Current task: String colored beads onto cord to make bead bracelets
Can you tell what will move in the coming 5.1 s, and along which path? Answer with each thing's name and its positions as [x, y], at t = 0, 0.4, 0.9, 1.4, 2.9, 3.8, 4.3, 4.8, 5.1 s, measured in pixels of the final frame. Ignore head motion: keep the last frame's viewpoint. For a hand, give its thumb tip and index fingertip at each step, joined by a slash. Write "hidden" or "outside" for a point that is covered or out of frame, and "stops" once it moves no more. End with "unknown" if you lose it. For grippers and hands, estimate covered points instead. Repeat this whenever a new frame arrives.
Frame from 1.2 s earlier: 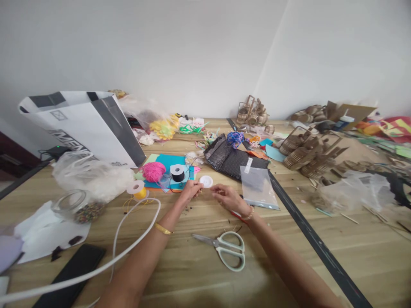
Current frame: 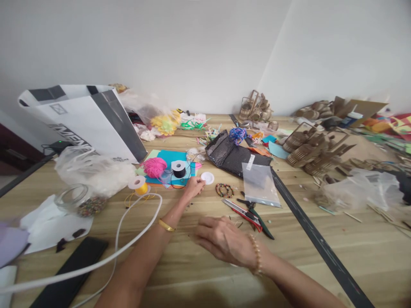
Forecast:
multicolored bead bracelet: hidden hidden hidden hidden [192, 202] [222, 187] [222, 190] [220, 186] [212, 190]
multicolored bead bracelet: [224, 190] [224, 190] [224, 190] [224, 190] [224, 190] [224, 190] [223, 192] [220, 188] [213, 192]
left hand: [205, 182]/[205, 187] [206, 183]/[205, 187] [207, 183]/[206, 187] [206, 182]/[205, 188] [195, 197]/[198, 193] [192, 208]/[192, 207] [184, 205]/[187, 205] [201, 221]/[200, 202] [192, 209]/[197, 199]
right hand: [198, 240]/[194, 239] [176, 222]/[172, 221] [194, 225]/[193, 224] [197, 229]/[202, 230] [195, 204]/[189, 198] [224, 181]/[223, 185] [229, 188]/[230, 188] [223, 185]/[221, 185] [213, 185]/[213, 185]

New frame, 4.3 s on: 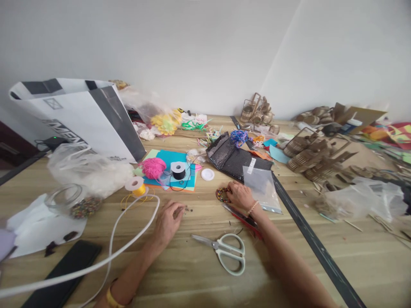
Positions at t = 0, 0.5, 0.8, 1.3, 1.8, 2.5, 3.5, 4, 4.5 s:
multicolored bead bracelet: [222, 194] [220, 190] [213, 195] [211, 202] [211, 201] [217, 197] stops
multicolored bead bracelet: [223, 196] [221, 193] [214, 197] [212, 205] [212, 204] [217, 199] stops
left hand: [183, 209]/[186, 209] [199, 226]/[199, 206] [191, 214]/[197, 203] [190, 213]/[196, 215] [185, 211]/[190, 208] [181, 210]/[190, 205] [186, 212]/[189, 216] [186, 212]/[190, 208] [163, 205]/[166, 194]
right hand: [230, 191]/[230, 192] [224, 189]/[222, 189] [214, 190]/[214, 189] [208, 198]/[206, 196] [209, 196]/[205, 193] [221, 194]/[217, 190] [193, 220]/[192, 224] unknown

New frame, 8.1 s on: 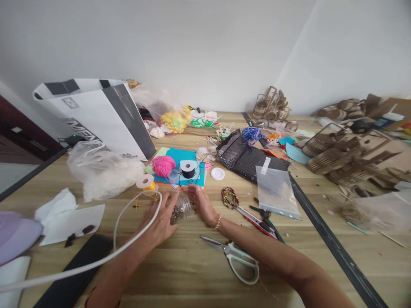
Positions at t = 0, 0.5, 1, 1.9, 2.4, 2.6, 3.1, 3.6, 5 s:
clear jar of beads: [182, 208] [184, 207] [185, 205] [185, 203] [186, 203] [185, 202] [181, 203] [174, 203] [172, 203]
left hand: [174, 220]/[181, 192] [178, 219]/[188, 194] [178, 218]/[189, 193] [176, 217]/[189, 192] [176, 217]/[189, 192] [175, 217]/[188, 191] [172, 215]/[183, 190] [168, 213]/[175, 187] [168, 211]/[176, 185]
right hand: [197, 186]/[186, 187] [195, 186]/[181, 190] [193, 187]/[180, 192] [192, 188]/[180, 190] [192, 187]/[180, 190] [193, 186]/[180, 191] [194, 187]/[180, 191] [197, 186]/[187, 192] outside/[150, 283]

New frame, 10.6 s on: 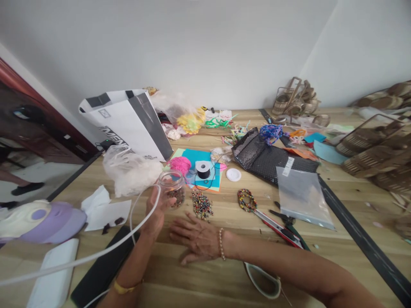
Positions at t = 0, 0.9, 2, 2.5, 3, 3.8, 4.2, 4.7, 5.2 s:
clear jar of beads: [171, 190] [165, 190] [166, 190] [165, 190] [164, 190] [162, 189] [162, 189] [149, 185] [156, 188]
left hand: [176, 196]/[167, 177] [170, 197]/[159, 179] [171, 198]/[161, 181] [171, 198]/[162, 181] [171, 197]/[161, 180] [169, 196]/[159, 179] [169, 196]/[158, 179] [156, 192]/[141, 178] [162, 195]/[148, 180]
right hand: [181, 267]/[171, 236] [188, 222]/[188, 199] [208, 183]/[207, 185] [211, 180]/[212, 183] [208, 184]/[210, 185] [206, 187]/[205, 184] [206, 185]/[204, 183] [206, 185]/[204, 183] [206, 190]/[204, 187]

